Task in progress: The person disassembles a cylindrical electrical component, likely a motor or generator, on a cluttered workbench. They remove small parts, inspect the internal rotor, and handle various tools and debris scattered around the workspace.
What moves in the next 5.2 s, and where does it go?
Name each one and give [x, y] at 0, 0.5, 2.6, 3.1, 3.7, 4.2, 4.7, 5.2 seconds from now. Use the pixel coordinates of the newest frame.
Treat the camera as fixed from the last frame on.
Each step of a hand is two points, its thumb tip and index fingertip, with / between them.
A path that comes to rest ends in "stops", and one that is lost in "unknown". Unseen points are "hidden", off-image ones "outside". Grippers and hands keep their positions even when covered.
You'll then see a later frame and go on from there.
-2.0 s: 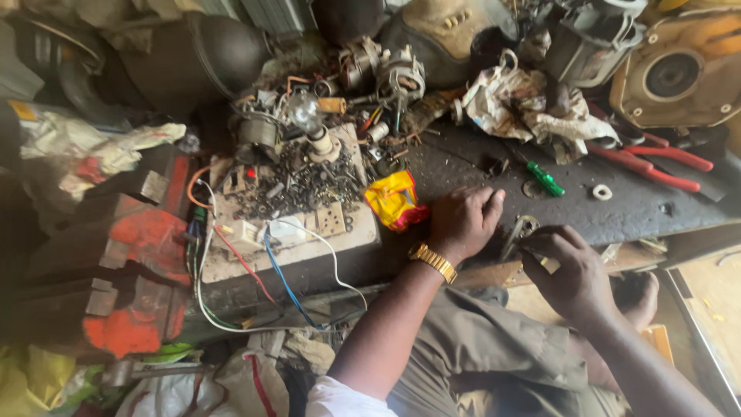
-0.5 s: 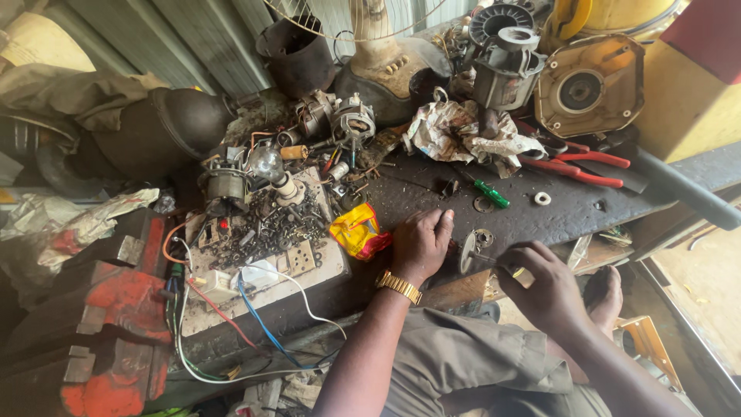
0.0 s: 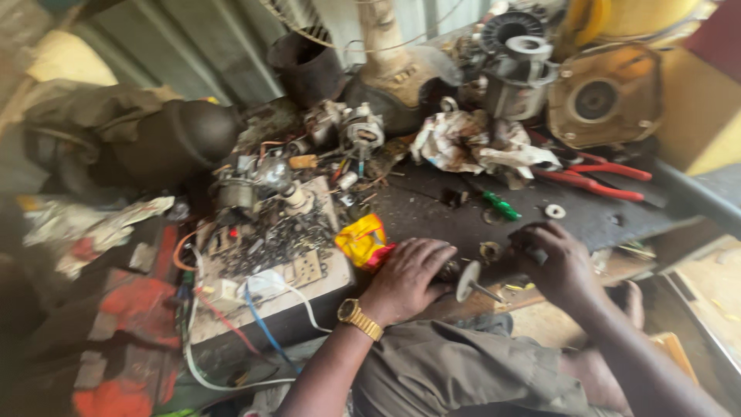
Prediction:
motor rotor with shaft and fan disc: [461, 278] [455, 262] hidden [397, 202] stops
grey metal motor housing: [518, 79] [518, 79] [529, 64] [426, 239] [422, 244] [423, 246] [428, 249] [428, 249]
white felt washer: [555, 212] [555, 212] [555, 212] [555, 212] [547, 207] [549, 209] [527, 256] [480, 312]
left hand: [445, 288]/[451, 248] [436, 275]/[440, 238] [543, 52]/[520, 51] [446, 266]/[405, 207] [433, 271]/[394, 217] [429, 274]/[390, 219] [423, 281]/[382, 234] [459, 318]/[451, 293]
right hand: [516, 253]/[515, 238] [500, 236]/[502, 220] [498, 224]/[509, 202] [613, 215]/[608, 205] [560, 220]/[548, 203] [557, 217]/[550, 206] [532, 268]/[532, 260] [505, 318]/[495, 311]

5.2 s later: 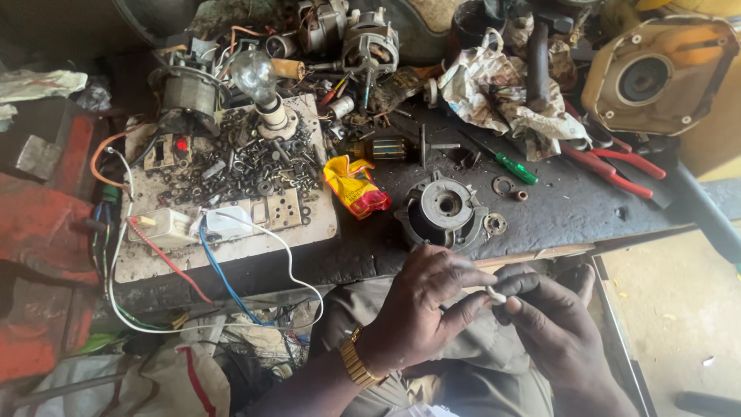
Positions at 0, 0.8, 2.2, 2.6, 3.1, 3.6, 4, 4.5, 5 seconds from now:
white felt washer: [496, 295] [491, 308] [482, 316] [457, 285] [417, 257] [423, 262] [422, 254] [413, 247] [477, 226]
small bronze bushing: [521, 195] [521, 195] [521, 195] [521, 195] [520, 195] [544, 275] [548, 278] [550, 284] [538, 297]
left hand: [489, 306]/[491, 278] [482, 324]/[475, 301] [480, 326]/[474, 311] [453, 293]/[446, 288] [412, 259]/[408, 252] [421, 264]/[415, 256] [425, 258]/[417, 251] [418, 256]/[415, 250] [499, 241]/[495, 227]
right hand: [515, 304]/[502, 294] [494, 316]/[510, 284] [492, 327]/[503, 290] [546, 242]/[557, 218] [523, 206]/[531, 189] [563, 287]/[551, 261] [573, 292]/[555, 264] [577, 291]/[553, 282] [561, 311]/[547, 284]

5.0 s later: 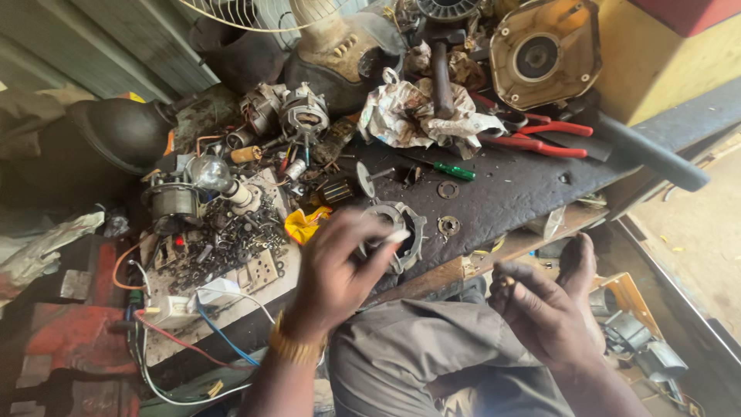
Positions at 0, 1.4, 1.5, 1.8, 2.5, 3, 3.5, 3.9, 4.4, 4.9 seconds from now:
motor rotor with shaft and fan disc: [351, 185] [369, 181] [370, 181] [333, 151] [439, 368] [438, 376] [444, 378] [446, 376] [452, 372] [451, 374]
white felt washer: [398, 236] [431, 174] stops
small bronze bushing: [507, 281] [515, 328] [517, 328] [526, 324] [489, 337] [471, 361] [463, 367] [463, 365] stops
left hand: [394, 245]/[385, 235] [363, 202]/[358, 170] [362, 202]/[355, 173] [345, 179]/[321, 161] [436, 405]/[431, 366] [430, 411]/[431, 372] [438, 414]/[431, 373] [439, 411]/[433, 368] [444, 410]/[439, 364] [444, 410]/[440, 362]
right hand: [523, 290]/[507, 268] [522, 333]/[517, 324] [524, 332]/[519, 321] [535, 330]/[529, 313] [511, 351]/[505, 324] [500, 374]/[493, 357] [494, 380]/[485, 362] stops

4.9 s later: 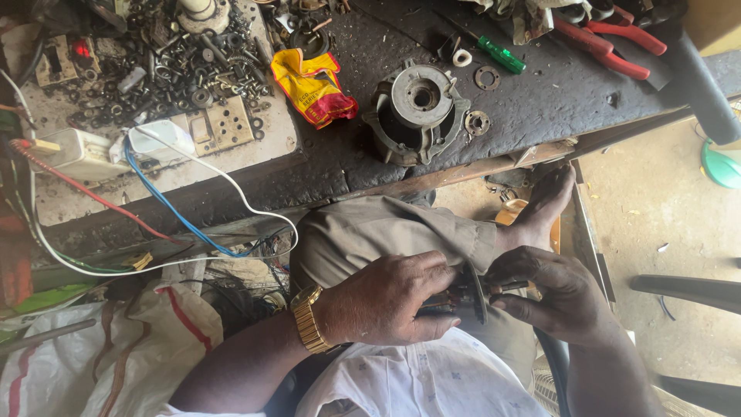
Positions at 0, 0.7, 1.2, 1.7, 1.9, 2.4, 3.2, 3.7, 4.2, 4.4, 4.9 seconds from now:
motor rotor with shaft and fan disc: [462, 297] [463, 296] [458, 292] [454, 296] [452, 293] [450, 292] [448, 289] [448, 285] [387, 268] [295, 52] outside
small bronze bushing: [494, 290] [492, 288] [489, 283] [489, 283] [487, 278] [486, 283] [485, 279] [482, 274] hidden hidden hidden
left hand: [453, 333]/[449, 283] [451, 333]/[452, 277] [448, 328]/[449, 273] [444, 326]/[445, 281] [442, 320]/[442, 275] [441, 326]/[442, 278] [441, 323]/[443, 276] [440, 318]/[439, 276] [424, 294]/[419, 254] [395, 104]/[371, 87] [399, 31]/[381, 21]
right hand: [496, 308]/[494, 283] [496, 305]/[490, 284] [489, 296]/[487, 276] [489, 295]/[487, 276] [485, 290]/[485, 269] [491, 298]/[488, 276] [489, 291]/[484, 272] [484, 286]/[480, 266] [571, 267]/[570, 243] [576, 261]/[577, 236] [555, 221]/[556, 193]

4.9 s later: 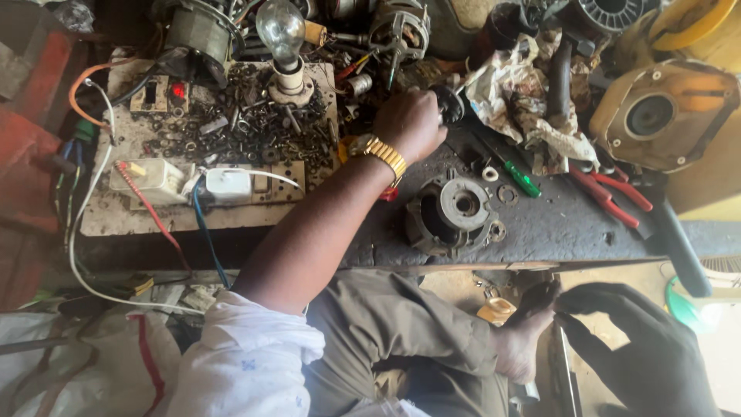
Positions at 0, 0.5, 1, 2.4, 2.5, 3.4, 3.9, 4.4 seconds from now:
white felt washer: [490, 174] [490, 174] [490, 174] [490, 174] [490, 174] [519, 149] [526, 199] [507, 211]
left hand: [442, 130]/[429, 119] [436, 140]/[421, 119] [440, 144]/[420, 124] [443, 136]/[420, 114] [444, 133]/[420, 112] [486, 146]/[474, 124] [483, 200]/[494, 143] [485, 202]/[491, 148]
right hand: [568, 322]/[572, 298] [474, 203]/[457, 182] [472, 201]/[457, 189] [541, 153]/[532, 142] [520, 170]/[512, 156] [523, 164]/[524, 149] [534, 217]/[534, 201] [514, 228]/[512, 212]

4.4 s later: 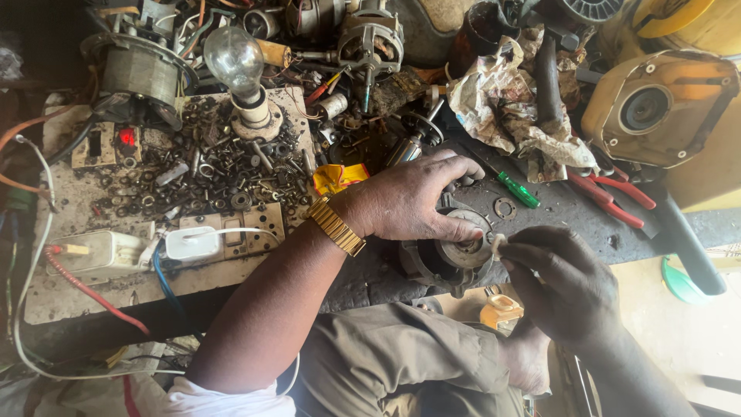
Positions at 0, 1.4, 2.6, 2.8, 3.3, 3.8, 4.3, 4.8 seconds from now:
white felt washer: [499, 244] [467, 242] [466, 234] [466, 232] hidden hidden hidden hidden
left hand: [476, 237]/[476, 173] [462, 236]/[471, 220] [448, 250]/[446, 229] [455, 261]/[457, 229] [457, 265]/[456, 228] [449, 270]/[462, 239] stops
right hand: [508, 261]/[505, 246] [485, 256]/[477, 239] [477, 271]/[468, 239] [476, 267]/[469, 240] stops

